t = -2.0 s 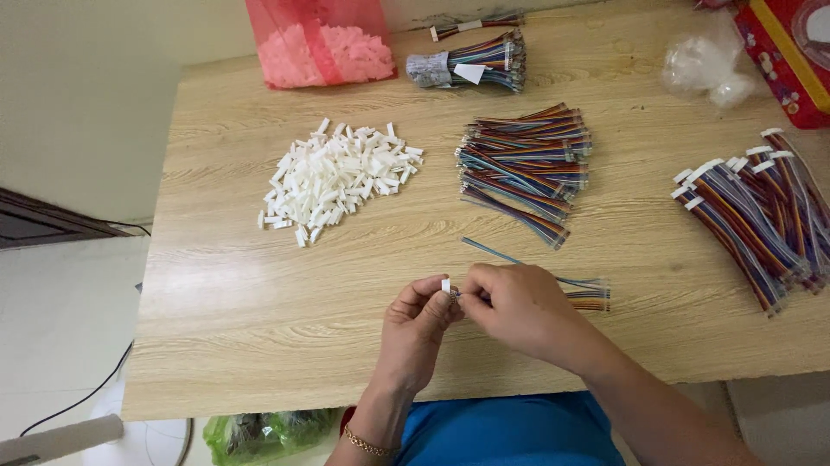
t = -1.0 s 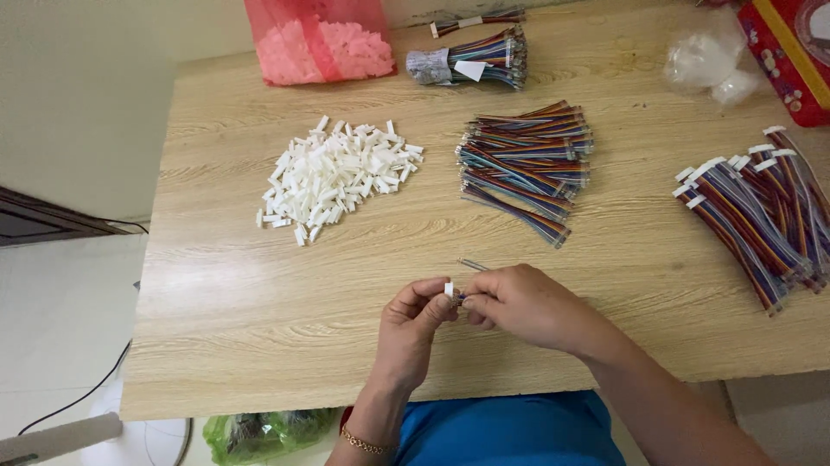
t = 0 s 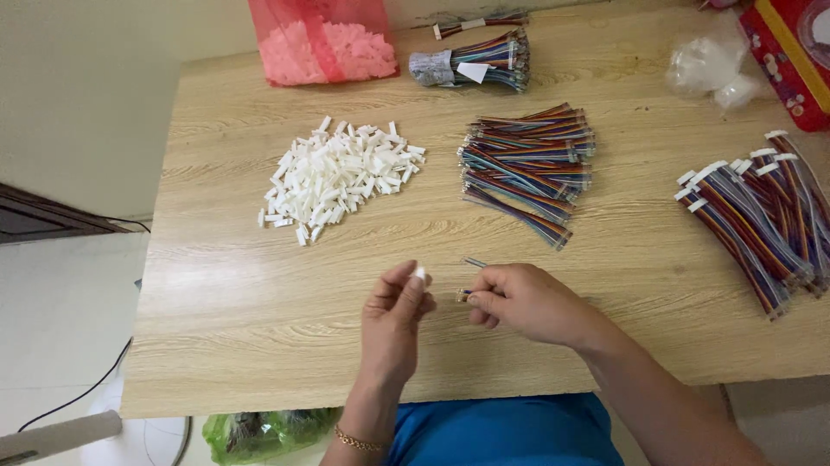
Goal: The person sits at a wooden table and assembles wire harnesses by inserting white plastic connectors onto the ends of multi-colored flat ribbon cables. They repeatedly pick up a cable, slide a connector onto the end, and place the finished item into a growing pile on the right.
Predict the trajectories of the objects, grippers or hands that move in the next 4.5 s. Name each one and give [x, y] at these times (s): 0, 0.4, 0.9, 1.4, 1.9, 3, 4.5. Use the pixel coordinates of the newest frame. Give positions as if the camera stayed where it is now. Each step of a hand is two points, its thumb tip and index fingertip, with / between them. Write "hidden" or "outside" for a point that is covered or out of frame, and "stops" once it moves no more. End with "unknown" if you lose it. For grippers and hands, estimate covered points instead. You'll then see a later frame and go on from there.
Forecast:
small white plastic connector: [420, 274] [449, 300] hidden hidden hidden [442, 291] hidden
multi-colored ribbon cable: [527, 296] [517, 296] [513, 297] [512, 298] [512, 298] [513, 299] [527, 355]
left hand: [418, 284]/[419, 269] [441, 297]/[453, 288] [452, 291]/[456, 292] [444, 288]/[455, 293] [441, 288]/[453, 290] [435, 296]/[441, 280] [452, 354]/[461, 345]
right hand: [473, 299]/[475, 308] [469, 290]/[469, 301] [464, 293]/[462, 304] [461, 293]/[457, 302] [459, 292]/[457, 305] [469, 301]/[471, 313] [473, 356]/[478, 367]

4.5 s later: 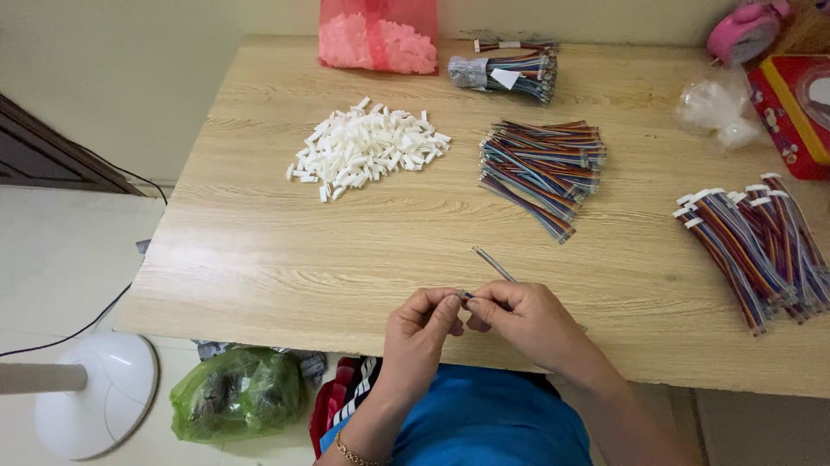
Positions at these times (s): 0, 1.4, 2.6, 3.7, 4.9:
small white plastic connector: hidden [446, 260] [449, 241] [456, 235] [462, 238]
multi-colored ribbon cable: [521, 309] [507, 275] [524, 252] [535, 242] [541, 243]
left hand: [453, 301]/[461, 297] [439, 262]/[450, 244] [443, 246]/[451, 229] [452, 237]/[460, 224] [458, 244]/[464, 227]
right hand: [473, 303]/[475, 318] [470, 275]/[472, 285] [472, 250]/[477, 258] [479, 242]/[485, 253] [486, 245]/[493, 259]

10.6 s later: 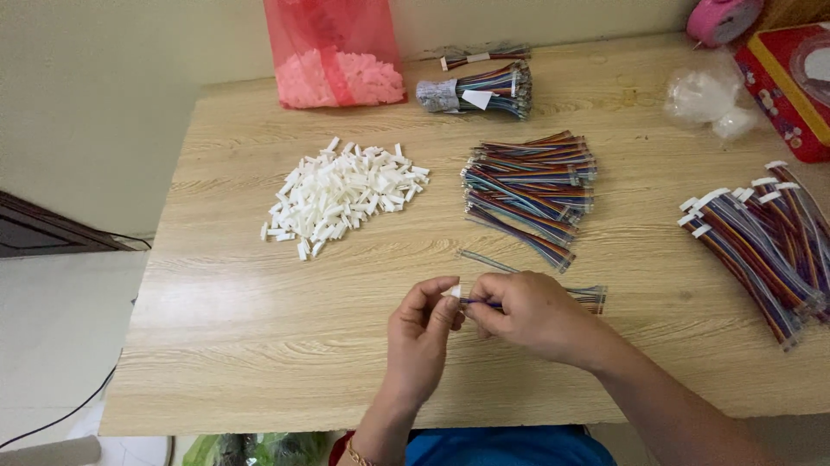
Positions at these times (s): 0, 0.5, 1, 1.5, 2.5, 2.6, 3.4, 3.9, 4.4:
small white plastic connector: [454, 293] [455, 296] [449, 295] [450, 294] [458, 292] [459, 294] [437, 284] hidden hidden
multi-colored ribbon cable: [533, 299] [534, 303] [528, 292] [536, 283] [546, 286] [545, 287] [543, 291] [523, 301] [518, 308]
left hand: [453, 300]/[457, 282] [450, 297]/[459, 285] [441, 294]/[449, 280] [446, 295]/[452, 282] [450, 294]/[459, 279] [450, 295]/[459, 281] [429, 286]/[435, 271] [451, 307]/[463, 298] [463, 325]/[465, 287]
right hand: [473, 310]/[481, 314] [476, 320]/[480, 310] [473, 315]/[476, 297] [471, 310]/[481, 304] [479, 328]/[483, 286] [477, 322]/[481, 275] [489, 307]/[497, 314] [480, 303]/[479, 315] [479, 305]/[480, 320]

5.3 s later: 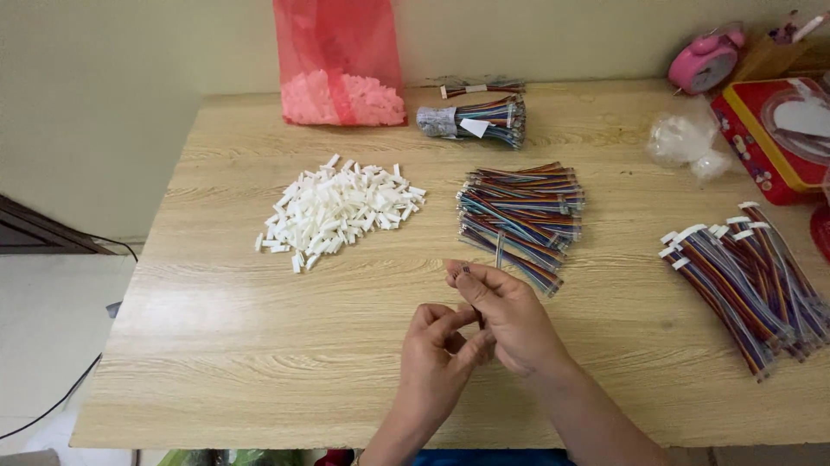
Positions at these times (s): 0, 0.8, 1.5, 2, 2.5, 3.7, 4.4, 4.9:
multi-colored ribbon cable: [488, 315] [435, 289] [426, 304] [448, 302] [444, 305] [482, 324] [498, 326] [502, 332]
left hand: [490, 338]/[479, 318] [428, 298]/[438, 303] [457, 309]/[477, 299] [417, 298]/[440, 281] [459, 313]/[475, 310] [442, 309]/[456, 306] [461, 320]/[470, 318] [452, 326]/[467, 322]
right hand: [469, 279]/[455, 272] [481, 316]/[473, 312] [485, 325]/[475, 334] [504, 318]/[497, 340] [509, 324]/[505, 343] [468, 328]/[461, 312] [472, 334]/[469, 343] [474, 337]/[475, 345]

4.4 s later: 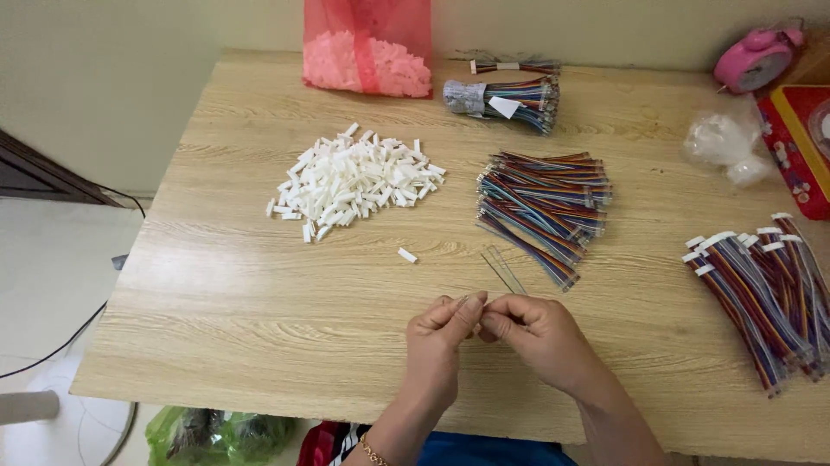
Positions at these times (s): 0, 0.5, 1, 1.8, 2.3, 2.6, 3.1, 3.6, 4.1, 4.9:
small white plastic connector: [407, 255] [407, 255] [407, 255] [425, 257] [464, 285] [466, 293] [467, 298] [467, 297] [471, 299] [472, 303]
multi-colored ribbon cable: [514, 312] [518, 319] [505, 319] [517, 301] [537, 310] [545, 317] [551, 319] [554, 319] stops
left hand: [475, 303]/[485, 302] [467, 309]/[482, 306] [462, 308]/[474, 305] [423, 264]/[419, 258] [454, 283]/[468, 270] [455, 290]/[470, 276] [458, 296]/[471, 281] [460, 299]/[470, 283] stops
right hand: [486, 318]/[482, 327] [488, 322]/[488, 330] [479, 324]/[472, 332] [483, 294]/[481, 303] [496, 308]/[498, 316] [491, 313]/[497, 321] [493, 316]/[501, 324] [494, 320]/[504, 325] stops

